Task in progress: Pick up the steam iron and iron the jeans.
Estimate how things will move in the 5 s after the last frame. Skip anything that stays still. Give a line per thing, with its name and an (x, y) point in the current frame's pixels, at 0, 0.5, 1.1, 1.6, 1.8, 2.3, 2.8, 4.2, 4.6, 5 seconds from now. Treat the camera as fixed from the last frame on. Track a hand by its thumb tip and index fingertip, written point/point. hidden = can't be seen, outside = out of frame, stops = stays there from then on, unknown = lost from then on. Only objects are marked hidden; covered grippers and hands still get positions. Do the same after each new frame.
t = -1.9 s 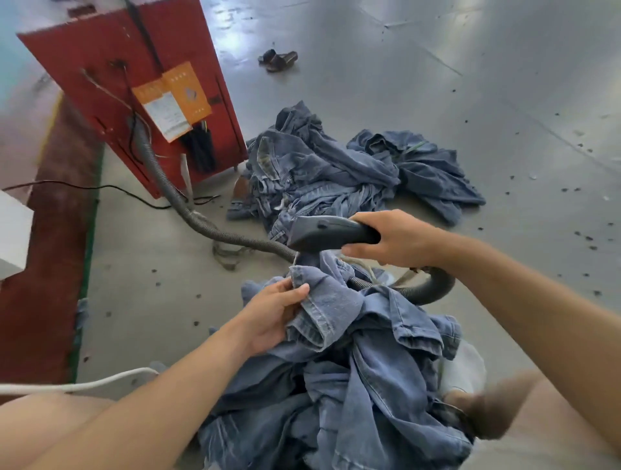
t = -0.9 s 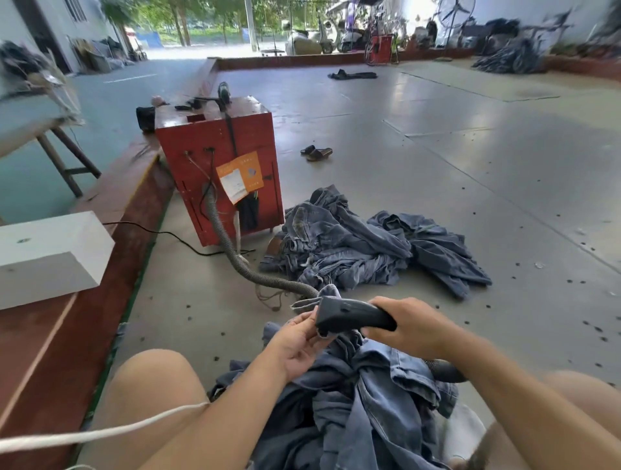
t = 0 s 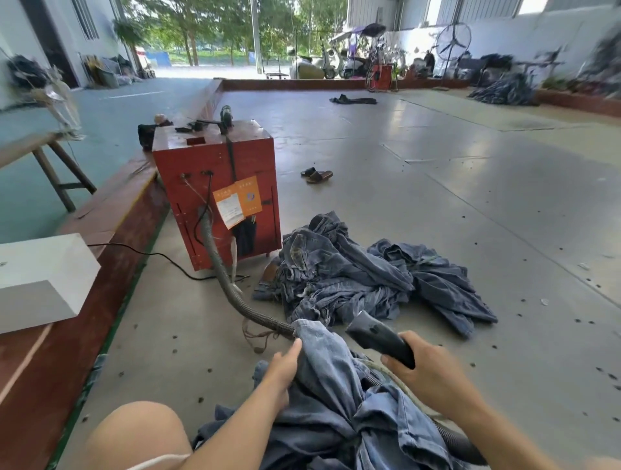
black handheld iron with hose: (378, 337) (372, 319) (388, 332) (395, 311) (369, 328) (400, 319) (404, 324) (377, 352) (379, 344) (376, 346)
bunch of blue jeans: (340, 412) (343, 421) (348, 467) outside outside (347, 464) (349, 466) (343, 468) stops
left hand: (301, 340)/(298, 352) (327, 354)/(334, 350) (344, 368)/(342, 362) (365, 386)/(362, 388) (394, 416)/(387, 401) (334, 392)/(343, 371) (323, 389)/(323, 380) (333, 357)/(351, 360) (340, 364)/(356, 361) (340, 368)/(362, 364)
right hand: (380, 358)/(390, 350) (373, 336)/(391, 337) (394, 352)/(402, 342) (376, 333)/(398, 348) (371, 366)/(386, 363) (395, 361)/(409, 353) (406, 371)/(417, 366) (380, 366)/(396, 369) (384, 359)/(399, 364) (378, 362)/(392, 362)

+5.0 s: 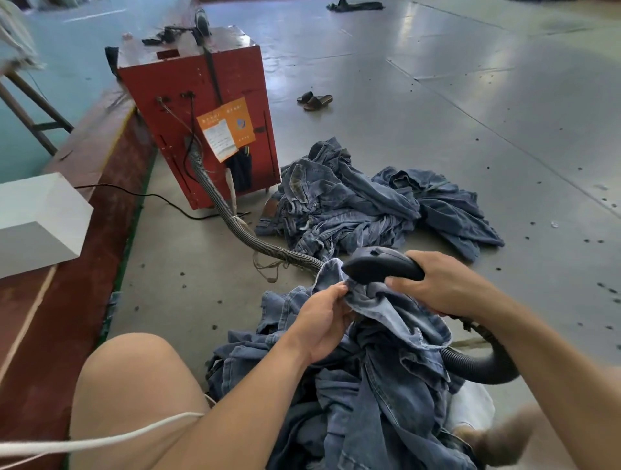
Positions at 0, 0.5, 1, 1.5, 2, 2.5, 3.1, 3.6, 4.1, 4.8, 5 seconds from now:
black handheld iron with hose: (381, 266) (388, 254) (408, 228) (376, 247) (370, 259) (386, 217) (386, 287) (396, 241) (394, 258) (388, 254) (383, 262)
bunch of blue jeans: (349, 378) (351, 379) (350, 375) (350, 377) (347, 375) (342, 361) (348, 367) (342, 370) (350, 380) stops
left hand: (344, 290)/(367, 286) (334, 284)/(355, 283) (335, 277)/(353, 276) (364, 300)/(358, 285) (367, 311)/(366, 304) (413, 413)/(455, 409) (340, 300)/(314, 281) (306, 300)/(319, 286) (378, 323)/(349, 312) (378, 317)/(367, 316) (382, 319)/(374, 315)
right hand: (383, 281)/(398, 281) (389, 268)/(402, 268) (399, 250)/(414, 268) (372, 273)/(395, 257) (374, 277)/(388, 268) (390, 245)/(393, 214) (394, 315)/(401, 307) (395, 259)/(408, 245) (392, 276)/(408, 271) (376, 286)/(406, 272) (371, 299)/(404, 283)

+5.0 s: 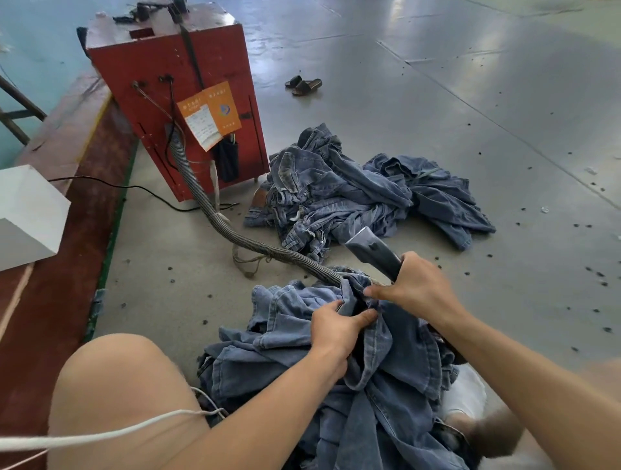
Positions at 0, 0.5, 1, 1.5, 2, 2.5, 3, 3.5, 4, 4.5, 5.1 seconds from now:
black handheld iron with hose: (376, 254) (379, 247) (382, 247) (391, 234) (388, 237) (391, 235) (361, 272) (380, 253) (384, 239) (380, 267) (374, 249)
left hand: (375, 313)/(367, 308) (361, 307)/(349, 305) (329, 268)/(350, 277) (320, 265)/(350, 275) (327, 269)/(360, 277) (325, 265)/(328, 278) (316, 280)/(305, 276) (347, 288)/(344, 286) (323, 275)/(337, 281) (329, 270)/(346, 276) (324, 274)/(345, 276)
right hand: (363, 292)/(398, 275) (377, 282)/(397, 265) (388, 283)/(398, 273) (396, 255)/(406, 242) (387, 252)/(401, 246) (386, 261)/(406, 255) (369, 320)/(381, 287) (392, 291)/(396, 279) (378, 259)/(398, 246) (381, 279)/(395, 276) (373, 266)/(389, 264)

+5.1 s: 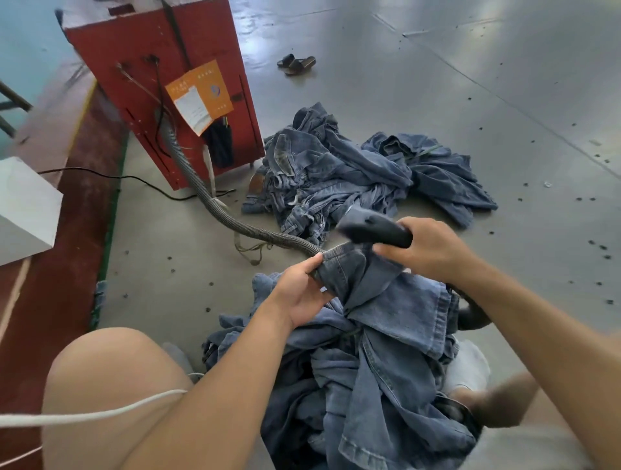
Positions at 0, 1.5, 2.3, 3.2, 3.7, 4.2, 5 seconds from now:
black handheld iron with hose: (375, 228) (376, 237) (383, 257) (388, 246) (381, 225) (378, 252) (365, 267)
left hand: (324, 256)/(345, 257) (308, 309)/(322, 277) (300, 283)/(306, 280) (300, 309)/(322, 282) (340, 294)/(333, 287) (315, 311)/(312, 306) (304, 309)/(333, 294)
right hand: (374, 246)/(390, 243) (378, 264)/(391, 248) (397, 276)/(402, 265) (404, 271)/(398, 255) (388, 253)/(385, 232) (394, 271)/(383, 252) (390, 274)/(369, 263)

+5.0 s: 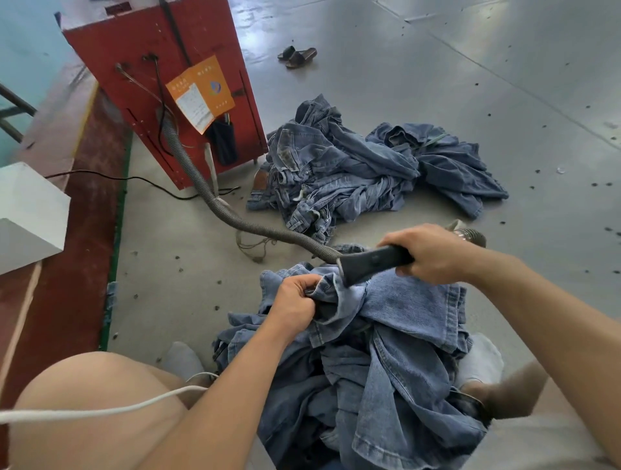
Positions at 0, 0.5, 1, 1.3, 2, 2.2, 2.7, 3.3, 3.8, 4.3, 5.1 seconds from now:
black handheld iron with hose: (374, 263) (368, 200) (395, 249) (385, 238) (376, 238) (375, 230) (376, 246) (379, 237) (380, 226) (387, 259) (397, 224)
left hand: (312, 307)/(341, 291) (373, 292)/(388, 269) (292, 289)/(279, 302) (297, 300)/(295, 302) (325, 294)/(333, 290) (351, 301)/(352, 289) (357, 307)/(371, 286) (353, 273)/(352, 276) (362, 279)/(334, 263) (389, 298)/(362, 271) (393, 309)/(363, 275)
right hand: (399, 270)/(378, 259) (367, 231)/(375, 201) (406, 282)/(412, 256) (397, 261)/(402, 240) (378, 257)/(392, 236) (373, 253)/(393, 234) (392, 280)/(397, 270) (378, 269)/(400, 237) (380, 245)/(398, 235) (392, 270)/(411, 260) (395, 234)/(411, 231)

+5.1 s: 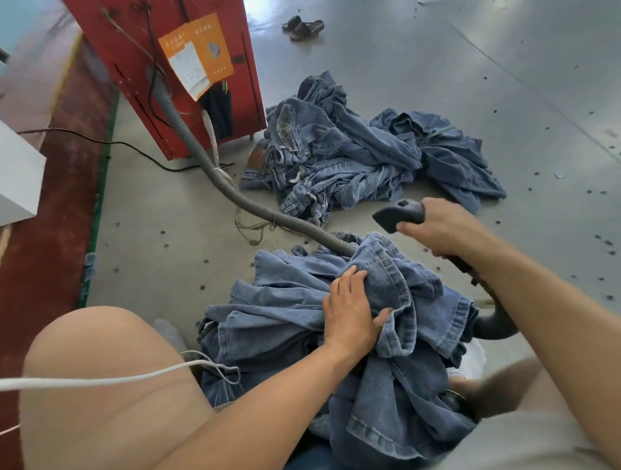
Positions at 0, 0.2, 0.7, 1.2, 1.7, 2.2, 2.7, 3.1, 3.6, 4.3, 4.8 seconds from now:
black handheld iron with hose: (401, 215) (406, 244) (408, 245) (414, 242) (421, 207) (407, 221) (402, 242) (405, 240) (386, 271) (412, 219) (395, 219)
left hand: (389, 303)/(360, 266) (387, 304)/(358, 265) (384, 305)/(355, 267) (384, 308)/(355, 270) (382, 308)/(398, 279) (359, 278)/(350, 261) (343, 274)/(342, 266) (338, 282)/(357, 262) (342, 285)/(357, 278) (344, 275)/(355, 266) (351, 270)/(353, 269)
right hand: (399, 226)/(415, 224) (410, 257)/(423, 254) (415, 258)/(429, 255) (425, 261)/(431, 254) (413, 224)/(429, 222) (404, 241)/(419, 233) (405, 258)/(416, 254) (406, 261)/(414, 248) (400, 286)/(403, 276) (411, 239)/(420, 232) (396, 240)/(404, 232)

